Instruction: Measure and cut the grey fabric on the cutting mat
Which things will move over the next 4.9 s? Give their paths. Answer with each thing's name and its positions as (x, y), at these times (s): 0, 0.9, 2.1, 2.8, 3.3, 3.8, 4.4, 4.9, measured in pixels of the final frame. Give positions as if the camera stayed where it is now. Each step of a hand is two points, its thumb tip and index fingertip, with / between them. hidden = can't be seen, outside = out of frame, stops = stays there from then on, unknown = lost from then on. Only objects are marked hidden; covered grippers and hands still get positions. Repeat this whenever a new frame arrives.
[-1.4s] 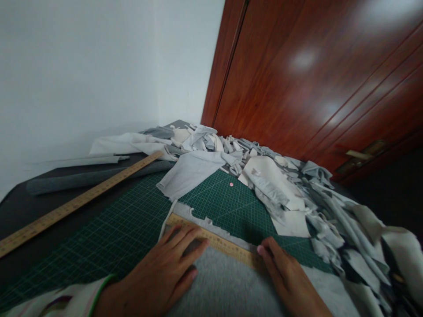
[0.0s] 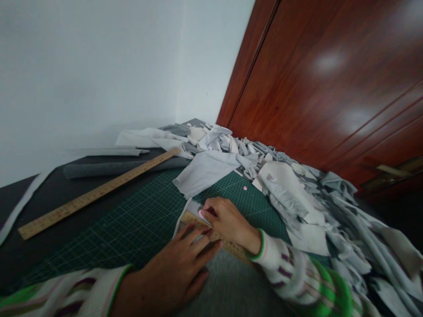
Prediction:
short wooden ruler: (226, 244) (206, 231) (215, 236) (224, 241) (227, 244) (229, 244) (230, 244) (233, 245)
pink tailor's chalk: (202, 214) (197, 213) (212, 224) (224, 231) (232, 236) (244, 242) (247, 244) (257, 239)
right hand: (201, 212)/(203, 217) (199, 213)/(199, 218) (215, 222)/(213, 228) (226, 229)/(224, 235) (233, 234)/(232, 241) (248, 242)/(246, 250) (251, 244)/(251, 254) (255, 238)/(261, 248)

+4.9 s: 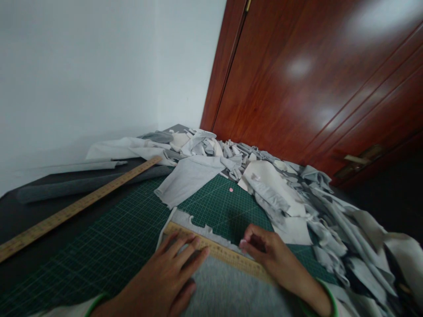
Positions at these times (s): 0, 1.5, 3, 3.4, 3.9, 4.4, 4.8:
short wooden ruler: (219, 252) (222, 251) (233, 258) (234, 260) (242, 266) (236, 260) (236, 258)
left hand: (187, 279)/(210, 255) (189, 274)/(214, 254) (221, 303)/(233, 264) outside/(242, 266) outside/(261, 274) outside/(261, 276) outside/(270, 280)
right hand: (240, 241)/(247, 251) (254, 254)/(248, 264) (264, 260)/(250, 257) (265, 263)/(253, 260) (264, 265)/(254, 262) (264, 260)/(257, 262) (263, 259)/(258, 262)

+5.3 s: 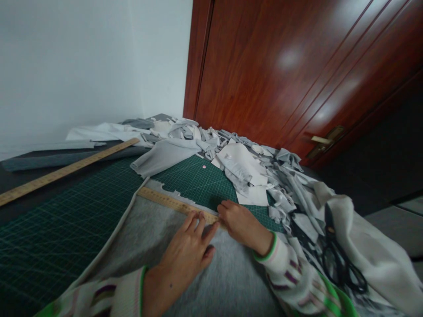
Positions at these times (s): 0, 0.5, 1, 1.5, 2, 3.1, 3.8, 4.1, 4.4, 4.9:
short wooden ruler: (192, 210) (192, 211) (194, 211) (193, 210) (193, 210) (198, 209) (194, 209) (197, 215) (200, 219) (200, 221)
pink tailor's chalk: hidden hidden hidden hidden hidden hidden (259, 219) (265, 227) (267, 228) (268, 236)
left hand: (213, 246)/(217, 224) (212, 245)/(217, 224) (212, 244)/(217, 224) (212, 243)/(217, 223) (212, 242)/(217, 223) (239, 259)/(239, 231) (239, 257)/(239, 233) (234, 260)/(244, 241) (233, 264)/(248, 244) (224, 308)/(253, 287)
right hand: (222, 216)/(219, 218) (233, 218)/(231, 222) (237, 220)/(235, 223) (241, 221)/(240, 225) (248, 223)/(244, 226) (250, 223)/(245, 228) (259, 219)/(259, 226) (267, 225)/(265, 232) (268, 226)/(267, 235) (267, 236)/(268, 242)

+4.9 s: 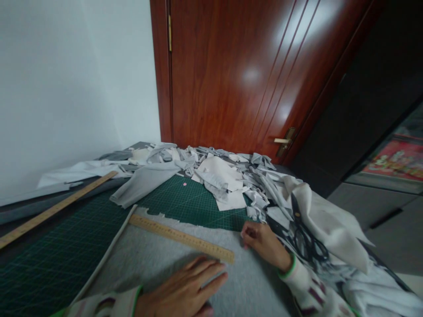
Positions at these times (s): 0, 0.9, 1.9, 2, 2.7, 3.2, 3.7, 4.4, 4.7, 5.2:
short wooden ruler: (180, 237) (180, 235) (216, 234) (216, 234) (217, 234) (217, 235) (218, 232) stops
pink tailor's chalk: (243, 235) hidden hidden hidden hidden hidden hidden hidden hidden (257, 226)
left hand: (208, 310)/(229, 283) (211, 302)/(228, 276) (213, 277)/(223, 242) (213, 276)/(224, 241) (223, 273)/(231, 240) (225, 272)/(232, 242) (226, 268)/(233, 242) (228, 267)/(237, 241) (226, 266)/(237, 239) (222, 266)/(236, 238)
right hand: (241, 235)/(243, 241) (227, 260)/(228, 255) (269, 249)/(268, 252) (270, 249)/(268, 250) (270, 249)/(268, 247) (270, 248)/(269, 243) (271, 247)/(270, 243) (271, 246)/(270, 241) (271, 245)/(269, 242) (257, 224)/(252, 226)

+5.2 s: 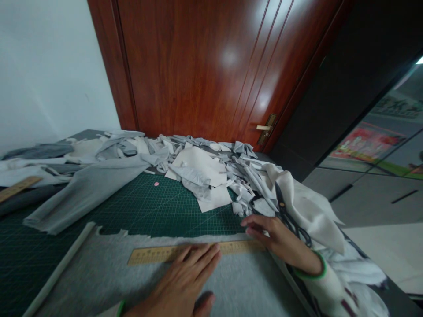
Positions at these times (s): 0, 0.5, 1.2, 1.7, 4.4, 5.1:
short wooden ruler: (201, 251) (194, 250) (195, 250) (196, 249) (206, 270) (203, 276)
pink tailor's chalk: (248, 232) (217, 237) (218, 241) hidden hidden hidden
left hand: (210, 292)/(225, 256) (208, 290)/(225, 252) (210, 291)/(224, 253) (209, 289)/(222, 254) (212, 288)/(229, 269) (210, 296)/(226, 269)
right hand: (248, 230)/(242, 232) (217, 236)/(218, 240) (219, 238)/(218, 245) (232, 236)/(233, 243) (268, 212)/(268, 216) (255, 209)/(253, 211)

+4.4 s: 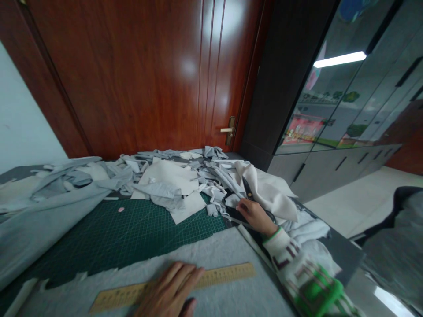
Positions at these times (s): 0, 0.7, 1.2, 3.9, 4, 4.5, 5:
short wooden ruler: (182, 284) (179, 292) (175, 297) (178, 290) stops
black tailor's scissors: (251, 195) (251, 195) (251, 195) (251, 195) (251, 195) (253, 204) (263, 214)
left hand: (190, 299)/(204, 274) (188, 309)/(201, 275) outside/(199, 280) (191, 304)/(202, 273) stops
right hand: (238, 207)/(238, 211) (223, 209)/(223, 211) (195, 216)/(195, 215) unknown

